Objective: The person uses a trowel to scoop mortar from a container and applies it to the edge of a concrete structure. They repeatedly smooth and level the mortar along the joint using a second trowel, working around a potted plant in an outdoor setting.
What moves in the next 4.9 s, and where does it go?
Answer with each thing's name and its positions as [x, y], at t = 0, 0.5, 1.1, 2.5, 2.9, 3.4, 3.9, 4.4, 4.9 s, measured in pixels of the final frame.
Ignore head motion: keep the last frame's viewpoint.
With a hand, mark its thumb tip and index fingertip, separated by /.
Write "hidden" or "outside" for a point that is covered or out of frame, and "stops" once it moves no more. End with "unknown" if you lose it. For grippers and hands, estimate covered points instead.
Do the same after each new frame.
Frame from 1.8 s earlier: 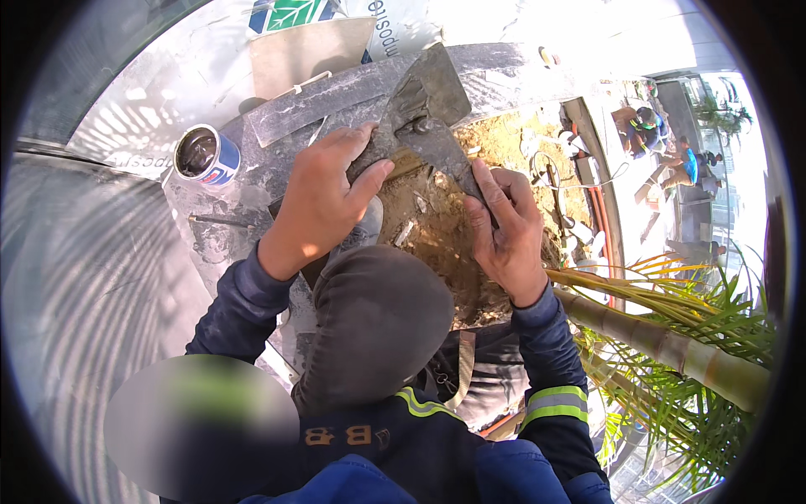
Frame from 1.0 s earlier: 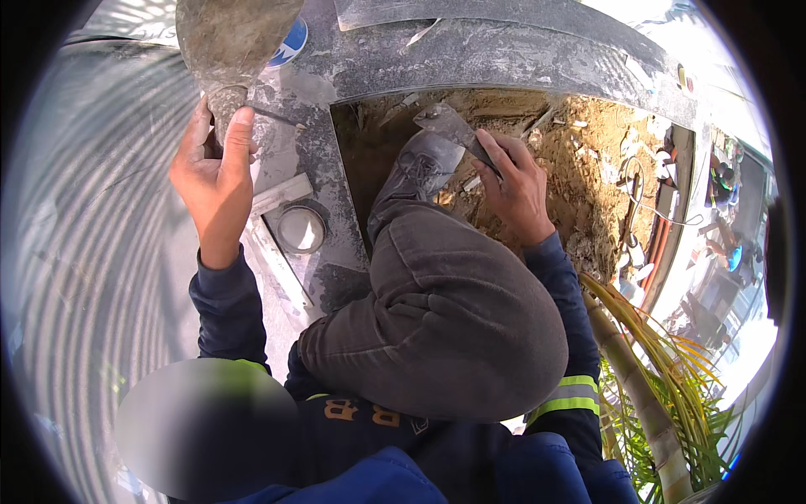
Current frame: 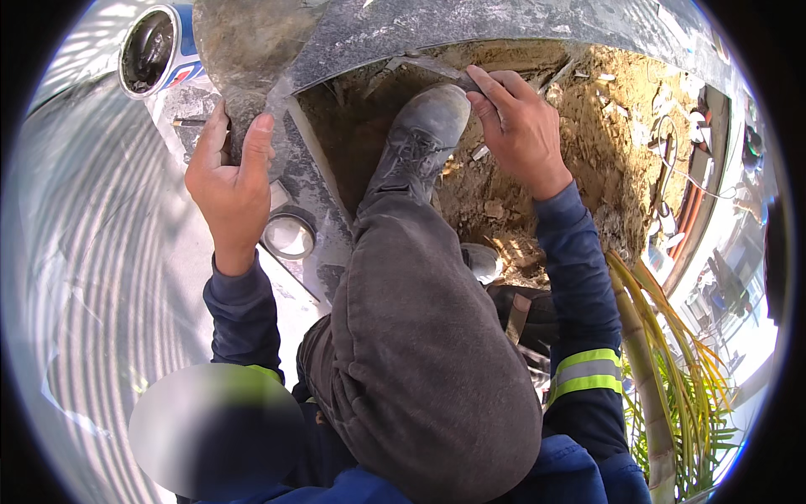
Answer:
wide metal scraper: [247, 69] [248, 69] [253, 67] [240, 64] [239, 67] [248, 72] [280, 69] [272, 69] [254, 74]
narrow putty knife: [463, 79] [503, 66] [525, 80] [438, 74] [527, 63] [607, 68] [592, 93] [557, 64] [453, 72]
left hand: [268, 117]/[236, 98] [268, 114]/[235, 95] [270, 115]/[239, 96] [262, 109]/[229, 91] [258, 109]/[239, 93] [269, 116]/[248, 98] [292, 120]/[266, 100] [284, 122]/[258, 103] [273, 123]/[245, 104]
right hand: [473, 97]/[472, 72] [512, 82]/[510, 61] [530, 92]/[528, 72] [462, 91]/[472, 99] [536, 71]/[543, 65] [611, 86]/[620, 81] [593, 110]/[606, 93] [561, 75]/[568, 60] [457, 85]/[463, 64]

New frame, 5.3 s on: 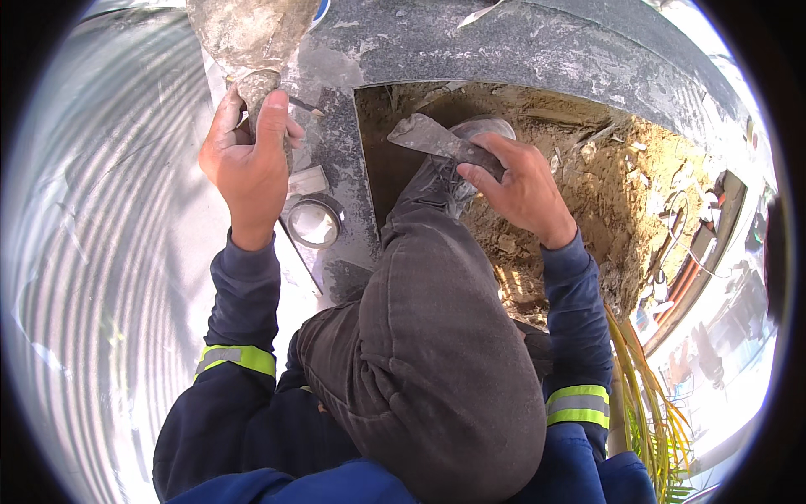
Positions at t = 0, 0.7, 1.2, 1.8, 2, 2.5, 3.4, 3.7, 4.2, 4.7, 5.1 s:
wide metal scraper: [256, 53] [255, 63] [259, 65] [270, 64] [271, 66] [276, 63] [291, 60] [277, 60] [284, 64] stops
narrow putty knife: [453, 147] [402, 116] [401, 105] [422, 115] [452, 101] [439, 106] [433, 131] [413, 116] [465, 114] [489, 109] [520, 120]
left hand: [281, 91]/[271, 74] [278, 98]/[267, 80] [280, 100]/[266, 84] [293, 101]/[279, 82] [293, 105]/[278, 86] [295, 106]/[291, 95] [310, 100]/[299, 87] [298, 100]/[284, 87] [301, 101]/[283, 87] [305, 101]/[289, 87] [304, 101]/[289, 86]
right hand: [463, 173]/[472, 142] [433, 128]/[439, 126] [425, 116]/[437, 119] [431, 130]/[450, 131] [465, 114]/[476, 110] [443, 116]/[454, 130] [443, 154]/[445, 125] [426, 137]/[423, 106] [469, 134]/[473, 107] [501, 125]/[507, 108] [521, 136]/[527, 118]

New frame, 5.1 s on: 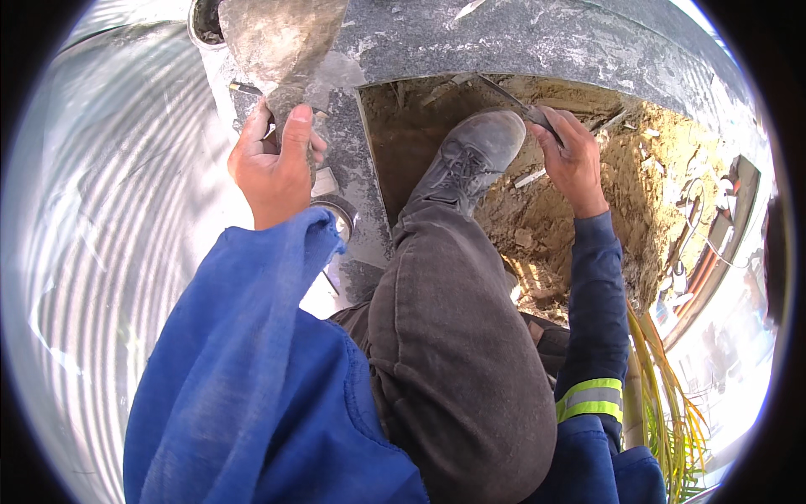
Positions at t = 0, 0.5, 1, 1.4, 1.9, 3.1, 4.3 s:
wide metal scraper: [285, 69] [281, 69] [281, 70] [301, 61] [298, 54] [299, 55] [277, 58]
narrow putty knife: [529, 111] [505, 104] [482, 106] [471, 99] [507, 105] [464, 106] [413, 115]
left hand: [306, 106]/[292, 91] [302, 104]/[290, 94] [304, 102]/[291, 92] [322, 97]/[306, 84] [323, 90]/[307, 78] [321, 87]/[308, 77] [301, 92]/[293, 81]
right hand: [531, 127]/[536, 109] [510, 120]/[515, 103] [491, 119]/[498, 104] [481, 120]/[488, 103] [511, 122]/[518, 105] [477, 118]/[492, 135] [424, 126]/[444, 132]

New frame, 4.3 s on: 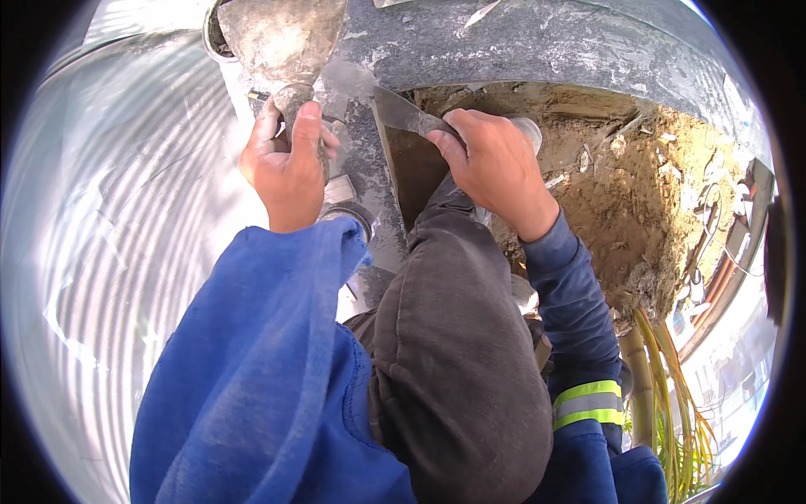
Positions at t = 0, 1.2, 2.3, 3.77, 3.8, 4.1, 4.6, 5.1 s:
wide metal scraper: [290, 69] [306, 68] [309, 70] [288, 80] [290, 79] [290, 76] stops
narrow putty knife: [427, 123] [427, 105] [508, 123] [457, 121] [461, 122] [487, 116] [537, 119] [588, 124]
right hand: [438, 134]/[458, 140] [438, 117]/[452, 117] [513, 137]/[522, 133] [461, 143]/[466, 120] [466, 142]/[470, 119] [491, 137]/[495, 113] [535, 134]/[540, 114] [584, 138]/[589, 121]

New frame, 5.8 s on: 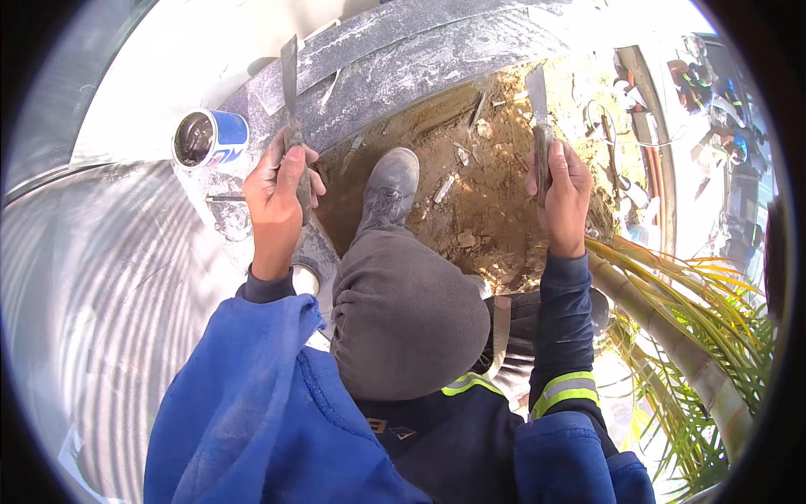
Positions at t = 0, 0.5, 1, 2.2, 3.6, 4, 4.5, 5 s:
wide metal scraper: [293, 116] [585, 151] [217, 41] [237, 137] [636, 275] [654, 282] [655, 191] [643, 222]
narrow putty knife: [540, 129] [663, 141] [510, 139] [529, 80] [714, 183] [722, 170] [682, 255] [669, 238]
left hand: [293, 145]/[302, 133] [540, 192]/[547, 158] [209, 103]/[255, 55] [239, 177]/[252, 147] [562, 320]/[570, 228] [579, 321]/[595, 204] [570, 287]/[577, 178] [578, 293]/[593, 199]
right hand: [553, 143]/[533, 141] [681, 160]/[608, 153] [513, 145]/[517, 155] [546, 89]/[528, 110] [684, 229]/[654, 241] [683, 236]/[652, 248] [661, 293]/[647, 251] [639, 262]/[677, 214]

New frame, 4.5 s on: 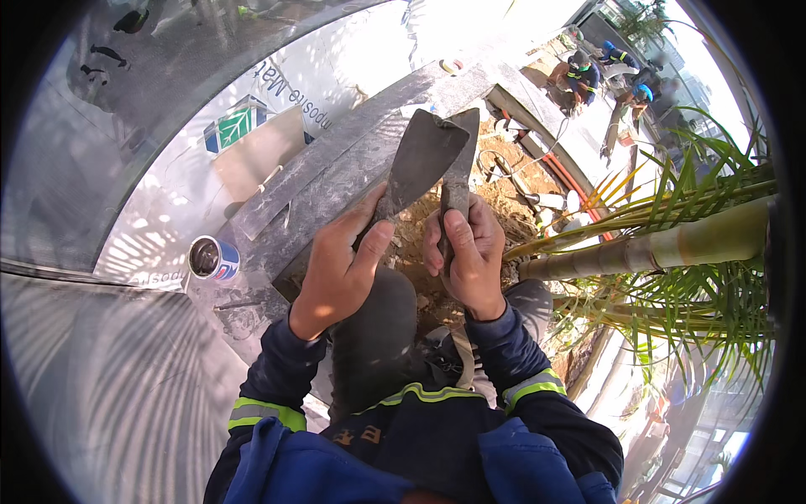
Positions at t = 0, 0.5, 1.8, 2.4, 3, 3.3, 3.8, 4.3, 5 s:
wide metal scraper: [411, 174] [424, 190] [357, 159] [361, 190] [339, 146] [332, 160] [330, 160] [338, 171] [322, 181]
narrow putty knife: [456, 186] [463, 189] [423, 195] [389, 190] [393, 213] [429, 171] [392, 217] [407, 190] [454, 245]
left hand: [386, 228]/[382, 193] [405, 235]/[400, 198] [366, 202]/[348, 196] [361, 216]/[336, 192] [373, 209]/[347, 180] [369, 210]/[347, 191] [377, 212]/[347, 186] [372, 219]/[350, 199] [316, 208]/[298, 164]
right hand: [453, 209]/[440, 200] [451, 211]/[462, 175] [440, 214]/[413, 228] [414, 205]/[388, 218] [414, 222]/[381, 247] [453, 192]/[409, 215] [420, 225]/[379, 249] [420, 213]/[383, 231] [485, 247]/[449, 283]

